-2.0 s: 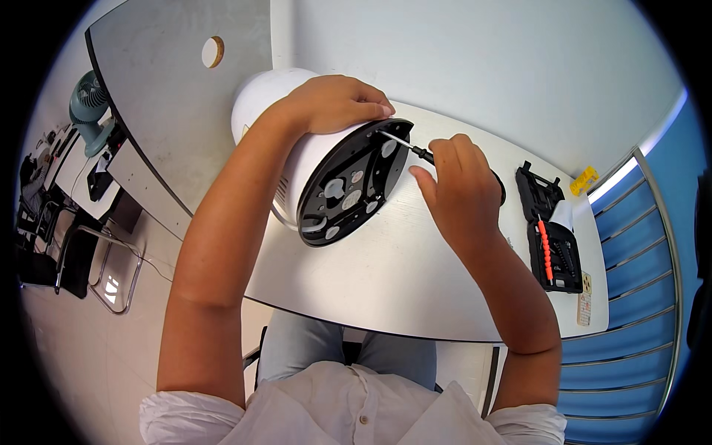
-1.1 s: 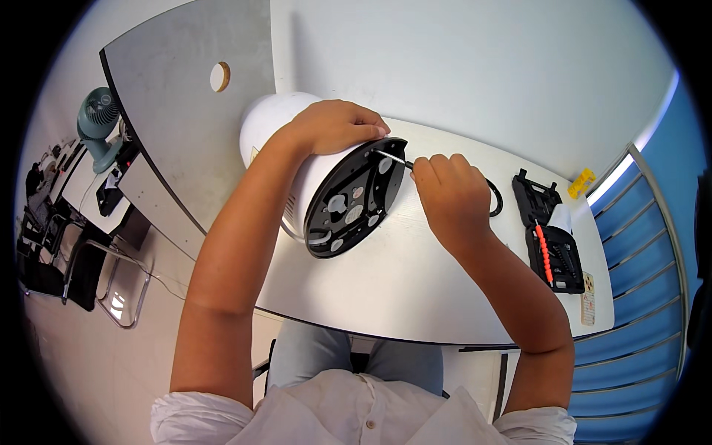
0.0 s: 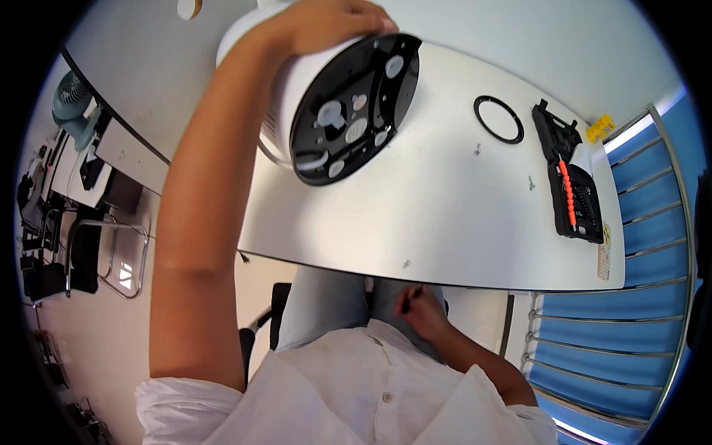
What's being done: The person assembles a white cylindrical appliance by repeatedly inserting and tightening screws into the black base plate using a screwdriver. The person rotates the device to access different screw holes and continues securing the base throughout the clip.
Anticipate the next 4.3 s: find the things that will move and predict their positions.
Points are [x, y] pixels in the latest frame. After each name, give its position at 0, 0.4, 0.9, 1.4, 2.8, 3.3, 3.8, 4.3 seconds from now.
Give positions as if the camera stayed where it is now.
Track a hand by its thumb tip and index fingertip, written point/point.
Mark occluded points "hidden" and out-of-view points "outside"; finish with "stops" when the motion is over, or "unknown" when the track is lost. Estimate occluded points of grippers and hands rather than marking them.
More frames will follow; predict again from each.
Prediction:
black-handled screwdriver: [409, 300] [439, 294] [456, 299] [464, 310] [430, 87] [435, 83] [437, 80] [437, 76]
right hand: [410, 298]/[406, 298] [450, 286]/[442, 272] [466, 291]/[460, 282] [455, 330]/[451, 327] [424, 97]/[438, 93] [431, 90]/[448, 95] [433, 88]/[451, 93] [439, 89]/[456, 90]

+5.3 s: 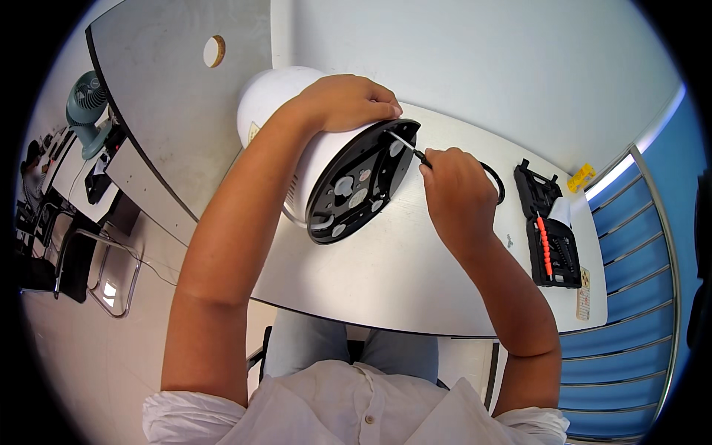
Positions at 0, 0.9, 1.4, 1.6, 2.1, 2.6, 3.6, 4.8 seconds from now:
right hand: [427, 166]/[429, 159] [426, 164]/[433, 172] [416, 172]/[431, 161] [448, 161]/[442, 158] [422, 160]/[431, 163] [431, 159]/[440, 166] [419, 145]/[427, 170] [437, 155]/[437, 158]

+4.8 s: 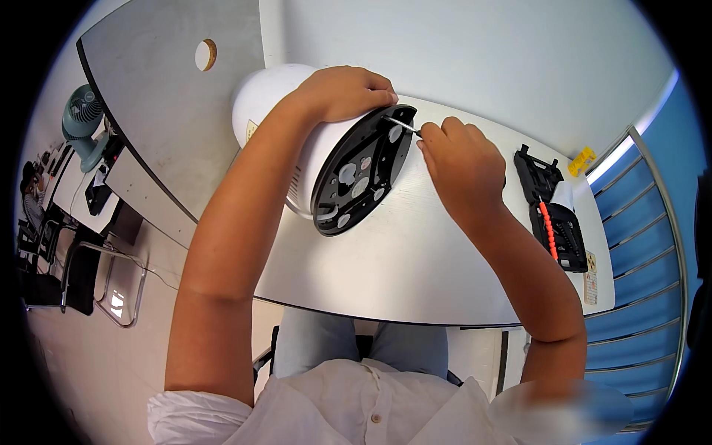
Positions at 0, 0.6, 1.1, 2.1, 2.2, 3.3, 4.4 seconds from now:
black-handled screwdriver: [417, 132] [418, 140] [418, 129] [419, 133] [423, 131] [478, 134] [449, 199]
left hand: [390, 97]/[387, 104] [390, 98]/[387, 104] [392, 97]/[387, 104] [393, 96]/[387, 104] [394, 96]/[388, 103] [391, 94]/[385, 101] [371, 68]/[363, 58]
right hand: [438, 142]/[439, 145] [418, 144]/[423, 154] [441, 139]/[441, 140] [414, 140]/[431, 146] [415, 139]/[435, 143] [462, 146]/[482, 160] [450, 205]/[450, 205]

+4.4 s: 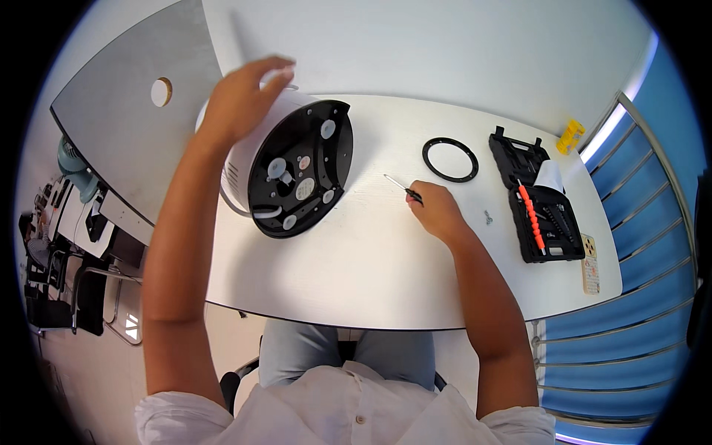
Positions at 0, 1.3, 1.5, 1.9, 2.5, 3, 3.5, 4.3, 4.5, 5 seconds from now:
black-handled screwdriver: [411, 194] [341, 161] [339, 160] [337, 165] [335, 162] [336, 161] [338, 163] [334, 166] [333, 168] [334, 172]
left hand: [289, 77]/[288, 68] [337, 114]/[337, 118] [336, 113]/[335, 118] [336, 115]/[336, 118] [337, 112]/[334, 118] [338, 112]/[335, 119] [337, 113]/[334, 118] [332, 113]/[332, 117] stops
right hand: [412, 200]/[413, 200] [347, 155]/[339, 143] [345, 153]/[335, 141] [349, 149]/[338, 143] [350, 148]/[341, 143] [350, 148]/[341, 143] [349, 150]/[337, 143] [345, 153]/[334, 147] stops

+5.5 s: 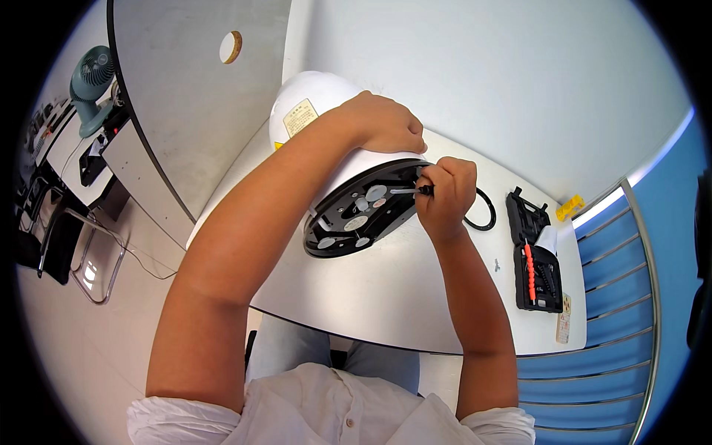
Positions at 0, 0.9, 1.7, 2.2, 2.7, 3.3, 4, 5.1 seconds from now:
black-handled screwdriver: [423, 190] [421, 194] [430, 200] [440, 188] [428, 179] [428, 175] [430, 183] [420, 176]
left hand: [420, 148]/[408, 147] [415, 147]/[405, 147] [415, 145]/[405, 145] [411, 140]/[400, 139] [408, 136]/[395, 133] stops
right hand: [422, 174]/[424, 168] [413, 171]/[419, 169] [416, 176]/[425, 177] [415, 170]/[418, 168] [413, 165]/[415, 168] [414, 165]/[419, 169] [416, 171]/[421, 170] [406, 169]/[418, 173]

